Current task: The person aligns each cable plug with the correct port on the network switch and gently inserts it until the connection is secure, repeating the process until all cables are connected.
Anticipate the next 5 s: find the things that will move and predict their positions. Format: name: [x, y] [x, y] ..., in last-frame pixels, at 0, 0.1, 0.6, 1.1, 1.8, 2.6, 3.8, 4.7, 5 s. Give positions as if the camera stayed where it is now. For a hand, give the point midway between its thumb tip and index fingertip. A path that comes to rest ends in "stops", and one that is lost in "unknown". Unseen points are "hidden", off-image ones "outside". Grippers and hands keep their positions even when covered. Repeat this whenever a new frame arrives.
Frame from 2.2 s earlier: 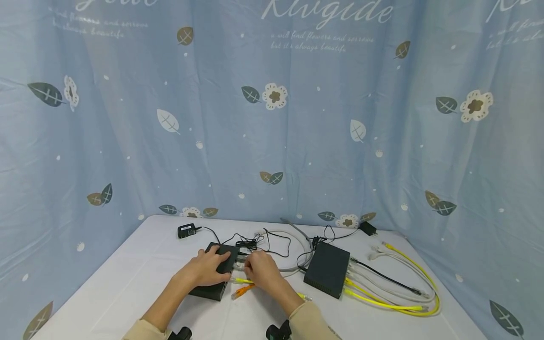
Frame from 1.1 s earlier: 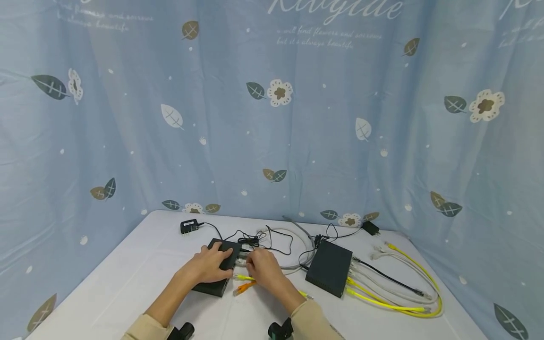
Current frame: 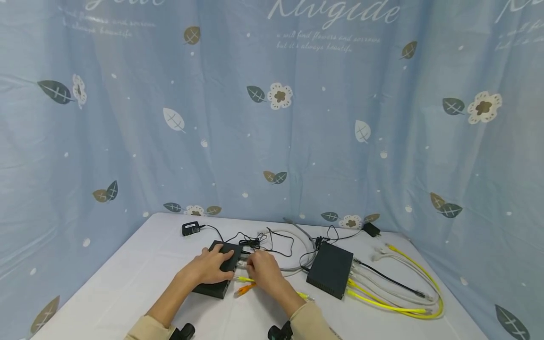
right hand: [245, 270] [245, 270] [244, 271] [247, 269] [245, 276] [246, 280] [247, 282] [248, 275] [248, 277]

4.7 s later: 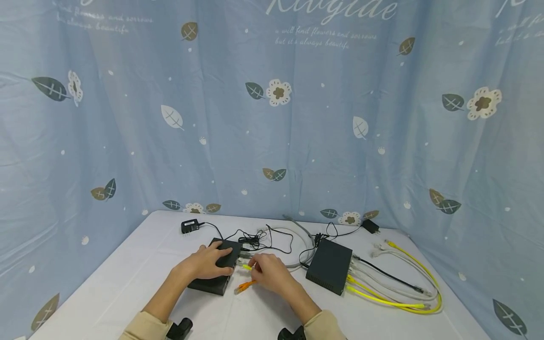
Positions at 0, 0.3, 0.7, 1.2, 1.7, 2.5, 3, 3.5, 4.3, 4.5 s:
short yellow network cable: [249, 268] [249, 270] [249, 272] [249, 272] [274, 276] stops

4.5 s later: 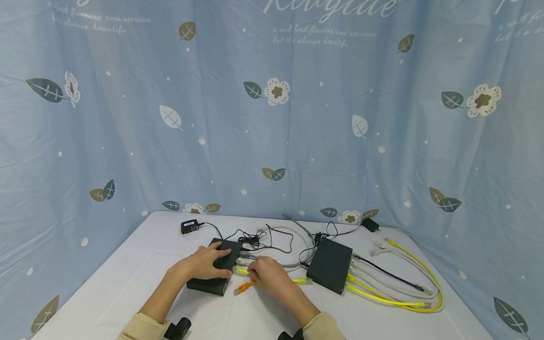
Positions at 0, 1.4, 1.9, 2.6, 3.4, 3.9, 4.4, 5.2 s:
short yellow network cable: [274, 278] [275, 279] [274, 279] [275, 280] [281, 281] stops

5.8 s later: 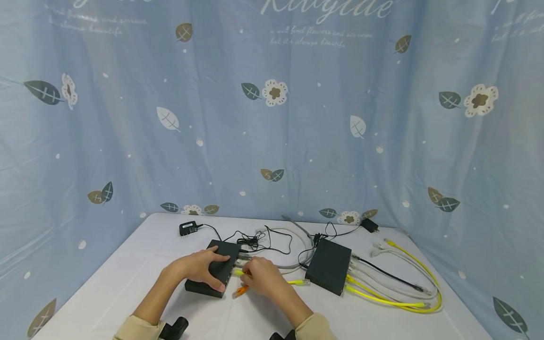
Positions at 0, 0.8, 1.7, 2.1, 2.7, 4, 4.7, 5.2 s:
orange network cable: [244, 289] [242, 290] [248, 289] [249, 288] [278, 300] [265, 305] [261, 306] [259, 307]
right hand: [239, 279] [239, 289] [245, 293] [246, 293] [245, 291] [243, 290] [240, 290] [238, 290]

